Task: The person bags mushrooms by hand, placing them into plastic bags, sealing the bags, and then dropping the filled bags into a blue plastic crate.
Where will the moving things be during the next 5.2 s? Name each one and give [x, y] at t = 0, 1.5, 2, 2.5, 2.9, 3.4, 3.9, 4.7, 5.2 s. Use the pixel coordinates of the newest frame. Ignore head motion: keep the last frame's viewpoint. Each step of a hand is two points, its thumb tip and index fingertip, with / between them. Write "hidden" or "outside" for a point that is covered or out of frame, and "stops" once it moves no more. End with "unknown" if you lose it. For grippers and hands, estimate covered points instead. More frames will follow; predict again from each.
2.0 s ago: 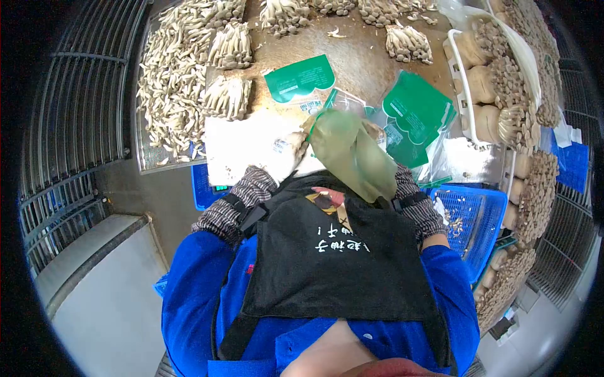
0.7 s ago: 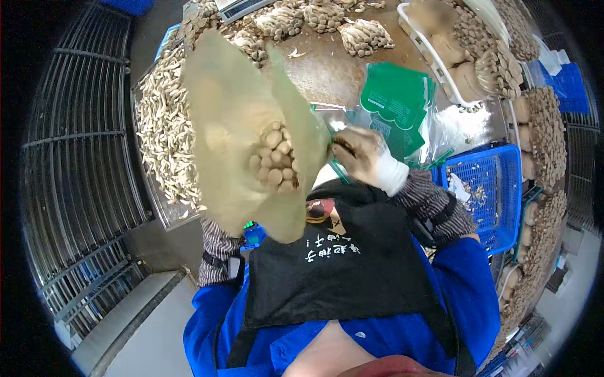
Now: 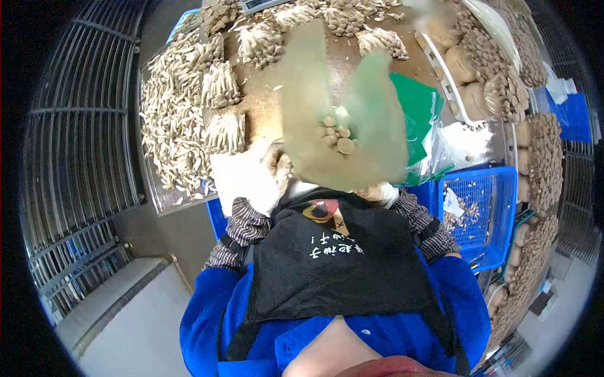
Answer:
translucent yellow-green plastic sheet: [342, 127] [363, 202] [351, 180] [369, 162] [448, 132] [403, 133] stops
green and clear bag of mushrooms: [361, 113] [294, 129] [283, 123] [272, 132] [294, 143] [306, 141] [308, 143] [294, 148] [293, 146]
left hand: [290, 158]/[288, 146] [290, 168]/[292, 162] [291, 168]/[289, 160] [289, 159]/[288, 151] [283, 156]/[284, 149] [282, 153]/[283, 148] [278, 153]/[279, 148] [256, 155]/[260, 147] [258, 148]/[259, 142]
right hand: [349, 174]/[344, 139] [356, 151]/[346, 156] [323, 155]/[318, 150] [308, 130]/[299, 120] [394, 82]/[393, 74] [365, 124]/[359, 107] [341, 138]/[341, 138] [339, 126]/[350, 134] [339, 147]/[329, 128]

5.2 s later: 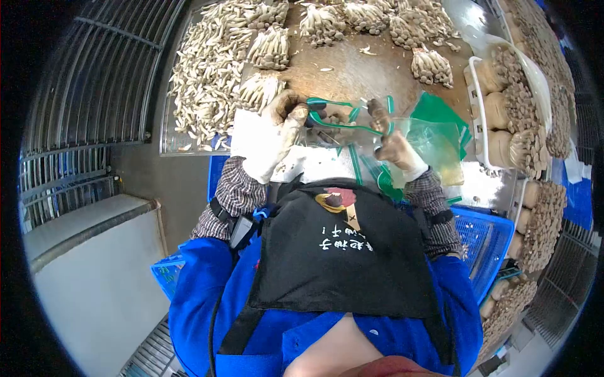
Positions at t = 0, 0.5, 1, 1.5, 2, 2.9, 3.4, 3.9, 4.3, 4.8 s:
green and clear bag of mushrooms: [335, 121] [317, 131] [332, 119] [309, 134] [256, 176] [185, 298] [188, 310] [188, 306] [191, 303] [191, 301]
left hand: [309, 106]/[308, 103] [284, 115]/[280, 84] [297, 126]/[312, 114] [263, 137]/[288, 128] [240, 189]/[250, 186] [197, 294]/[196, 284] [217, 275]/[209, 273] [220, 275]/[216, 267] [196, 274]/[183, 272] [189, 283]/[187, 281]
right hand: [374, 139]/[369, 119] [311, 110]/[313, 100] [395, 82]/[373, 78] [364, 111]/[347, 103] [276, 164]/[263, 142] [164, 309]/[165, 304] [171, 308]/[178, 300] [170, 303]/[172, 293] [181, 297]/[183, 297] [178, 296]/[184, 294]

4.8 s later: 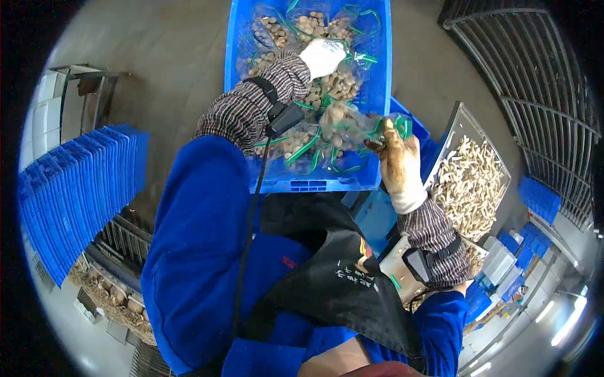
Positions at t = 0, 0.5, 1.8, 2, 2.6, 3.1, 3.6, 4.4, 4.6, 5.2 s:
translucent yellow-green plastic sheet: [380, 322] [380, 322] [380, 322] [380, 322] [374, 328] [391, 317] [402, 302] [400, 301] [404, 302] [404, 307]
green and clear bag of mushrooms: [351, 126] [330, 118] hidden hidden hidden hidden hidden hidden hidden hidden
left hand: [333, 62]/[335, 57] [334, 86]/[343, 80] [379, 133]/[386, 111] [442, 180]/[444, 167] [388, 291]/[393, 293] [396, 299]/[395, 297] [418, 288]/[420, 288] [423, 281]/[422, 283] [429, 280]/[430, 282] [425, 285]/[427, 290]
right hand: [387, 124]/[374, 123] [348, 111]/[351, 113] [396, 259]/[396, 251] [378, 283]/[379, 281] [360, 320]/[364, 322] [383, 305]/[391, 309] [386, 301]/[386, 300] [389, 306]/[386, 302] [388, 304]/[387, 302] [366, 306]/[362, 302]

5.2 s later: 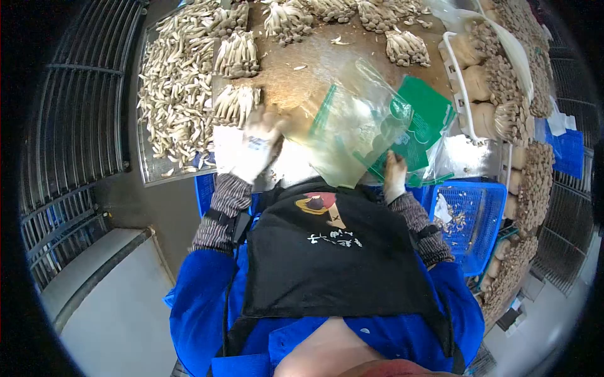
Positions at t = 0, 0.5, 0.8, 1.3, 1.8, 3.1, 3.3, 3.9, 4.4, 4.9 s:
translucent yellow-green plastic sheet: [344, 129] [327, 115] [321, 122] [334, 132] [321, 125] [354, 132] [350, 135] [342, 130] [349, 130] [359, 131]
green and clear printed zip bag: [389, 121] [387, 95] [378, 89] [374, 81] [367, 73] [393, 58] stops
cluster of long-stemmed mushrooms: [236, 105] [236, 105] [236, 105] [236, 105] [238, 106] [357, 109] [357, 109] [353, 97] [356, 93] [358, 96]
left hand: [277, 133]/[283, 117] [308, 168]/[310, 155] [334, 176]/[347, 167] [318, 159]/[326, 140] [220, 98]/[217, 96] [305, 90]/[287, 79] [302, 98]/[289, 91] [341, 95]/[340, 90] [365, 97]/[360, 92] [369, 104]/[363, 101]
right hand: [390, 150]/[388, 152] [388, 160]/[373, 155] [367, 135]/[376, 133] [381, 143]/[391, 116] [324, 105]/[332, 89] [407, 123]/[426, 125] [406, 123]/[414, 125] [349, 105]/[355, 102] [343, 123]/[344, 112] [373, 115]/[380, 105]

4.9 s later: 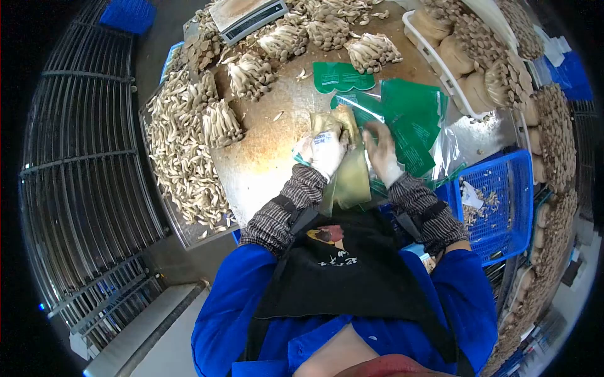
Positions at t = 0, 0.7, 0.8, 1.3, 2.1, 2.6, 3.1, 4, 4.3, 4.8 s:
translucent yellow-green plastic sheet: [344, 165] [343, 160] [344, 160] [420, 184] [392, 200] [412, 208] [397, 208] [391, 200] [385, 203] [384, 204]
green and clear printed zip bag: [343, 90] [343, 90] [343, 90] [334, 112] [324, 122] [343, 122] [351, 131] [367, 129] [371, 131] [385, 130]
cluster of long-stemmed mushrooms: [335, 128] [335, 125] [337, 123] [420, 148] [373, 186] [397, 194] [384, 187] [385, 176] [377, 179] [379, 174]
green and clear printed zip bag: [361, 107] [361, 107] [361, 107] [361, 107] [362, 123] [376, 122] [372, 116] [331, 131] [335, 121] [343, 104]
left hand: [347, 133]/[341, 131] [330, 133]/[316, 127] [334, 134]/[318, 126] [345, 162]/[345, 141] [337, 142]/[332, 141] [347, 153]/[340, 146] [366, 169]/[371, 164] [368, 158]/[369, 152] [378, 161]/[376, 154] [372, 179]/[379, 172]
right hand: [357, 141]/[362, 127] [343, 125]/[351, 117] [345, 124]/[353, 116] [432, 148]/[427, 139] [385, 190]/[373, 156] [411, 201]/[395, 164] [393, 191]/[385, 165] [392, 182]/[401, 159] [380, 186]/[391, 160] [383, 178]/[410, 150]

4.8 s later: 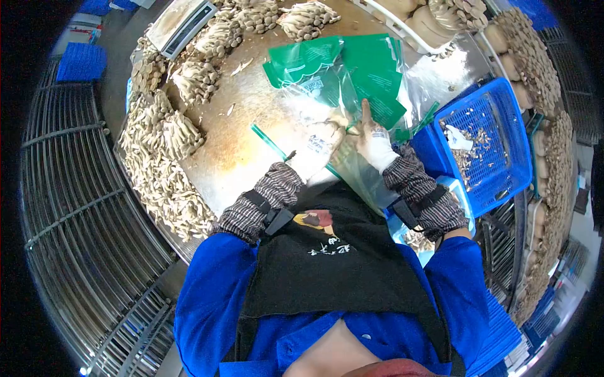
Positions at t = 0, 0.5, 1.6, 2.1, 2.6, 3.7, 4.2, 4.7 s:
translucent yellow-green plastic sheet: [357, 165] [355, 156] [348, 152] [340, 148] [337, 145] [307, 142] [299, 224] [253, 186]
green and clear printed zip bag: [316, 81] [329, 71] [321, 76] [313, 75] [319, 72] [281, 67] [280, 161] [305, 156]
cluster of long-stemmed mushrooms: [343, 135] [345, 125] [341, 117] [334, 116] [332, 116] [292, 117] [283, 208] hidden
left hand: [335, 142]/[339, 132] [322, 143]/[322, 137] [311, 132]/[316, 123] [326, 124]/[316, 113] [318, 125]/[313, 110] [249, 107]/[279, 104] [263, 219]/[254, 199] [264, 189]/[258, 177]
right hand: [349, 138]/[369, 100] [355, 124]/[369, 100] [357, 120]/[378, 100] [362, 101]/[364, 102] [366, 119]/[369, 114] [318, 81]/[323, 99] [309, 178]/[311, 184] [299, 180]/[302, 182]

